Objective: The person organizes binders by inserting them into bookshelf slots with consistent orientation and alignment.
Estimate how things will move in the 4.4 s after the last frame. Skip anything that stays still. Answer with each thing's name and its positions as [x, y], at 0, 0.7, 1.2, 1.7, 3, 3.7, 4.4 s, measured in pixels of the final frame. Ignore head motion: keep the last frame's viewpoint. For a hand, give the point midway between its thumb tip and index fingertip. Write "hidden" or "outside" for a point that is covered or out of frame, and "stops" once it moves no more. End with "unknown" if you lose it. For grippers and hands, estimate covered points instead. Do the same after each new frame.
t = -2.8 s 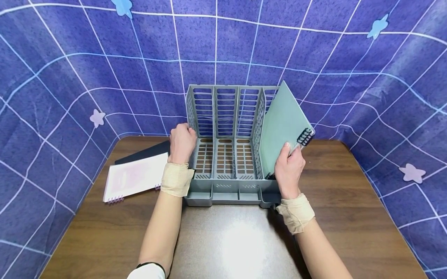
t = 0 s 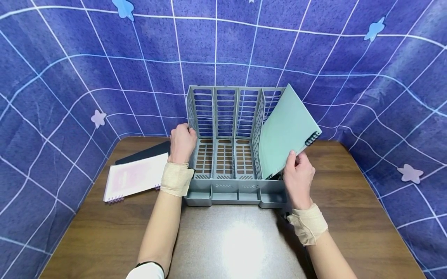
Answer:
left hand: [186, 132] [186, 133] [185, 134] [185, 131] [151, 163] [146, 183] [146, 180]
right hand: [286, 154] [289, 157] [296, 156] [305, 158] [279, 169] [272, 183] [272, 185]

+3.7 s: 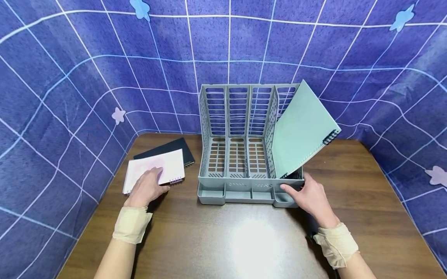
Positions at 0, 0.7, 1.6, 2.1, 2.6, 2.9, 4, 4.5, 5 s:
pale pink binder notebook: [154, 170] [156, 169] [157, 167] [156, 165] [153, 160] [154, 153] [151, 136] [151, 126] [157, 116]
left hand: [160, 178] [160, 176] [158, 173] [156, 170] [148, 164] [145, 158] [138, 145] [138, 141] [141, 139]

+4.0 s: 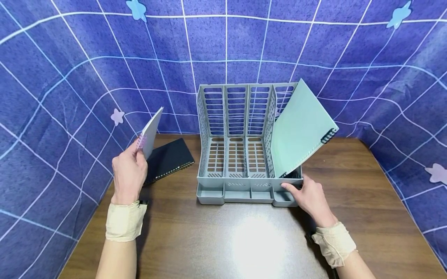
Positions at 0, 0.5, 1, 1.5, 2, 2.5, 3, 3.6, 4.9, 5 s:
pale pink binder notebook: [148, 137] [147, 126] [152, 117] [175, 108] [213, 107] [250, 106] [264, 113] [271, 117] [273, 127] [273, 127]
left hand: [137, 146] [136, 142] [138, 139] [165, 131] [203, 129] [239, 127] [254, 121] [261, 126] [270, 136] [271, 137]

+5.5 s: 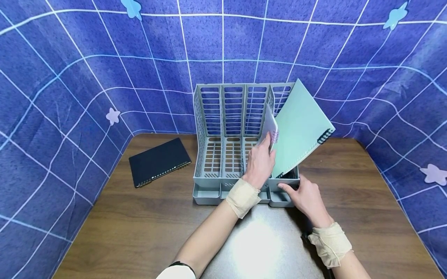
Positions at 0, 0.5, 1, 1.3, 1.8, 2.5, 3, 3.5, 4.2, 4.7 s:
pale pink binder notebook: [270, 129] [269, 132] [269, 133] [268, 133] [269, 134] [267, 142] stops
left hand: [267, 140] [267, 146] [268, 147] [268, 147] [268, 147] [269, 146] [253, 132] [197, 125] [159, 147] [162, 164]

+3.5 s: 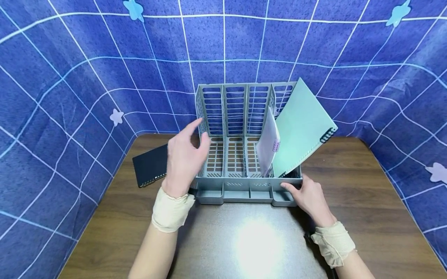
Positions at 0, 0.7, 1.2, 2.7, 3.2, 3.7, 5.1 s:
black spiral notebook: [154, 164] [154, 164] [154, 164] [154, 164] [154, 164] [162, 158] [161, 157]
left hand: [198, 125] [162, 147] [165, 164] stops

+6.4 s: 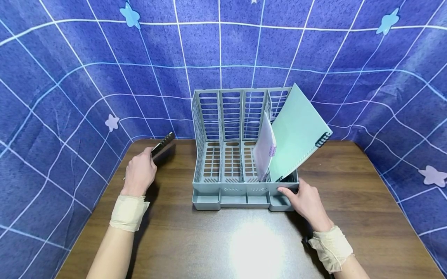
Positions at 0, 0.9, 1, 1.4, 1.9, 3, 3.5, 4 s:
black spiral notebook: [154, 150] [150, 136] [151, 133] [154, 121] [161, 102] [236, 102] [254, 113] [259, 119]
left hand: [146, 153] [135, 139] [135, 137] [137, 129] [144, 116] [216, 117] [237, 123] [245, 128]

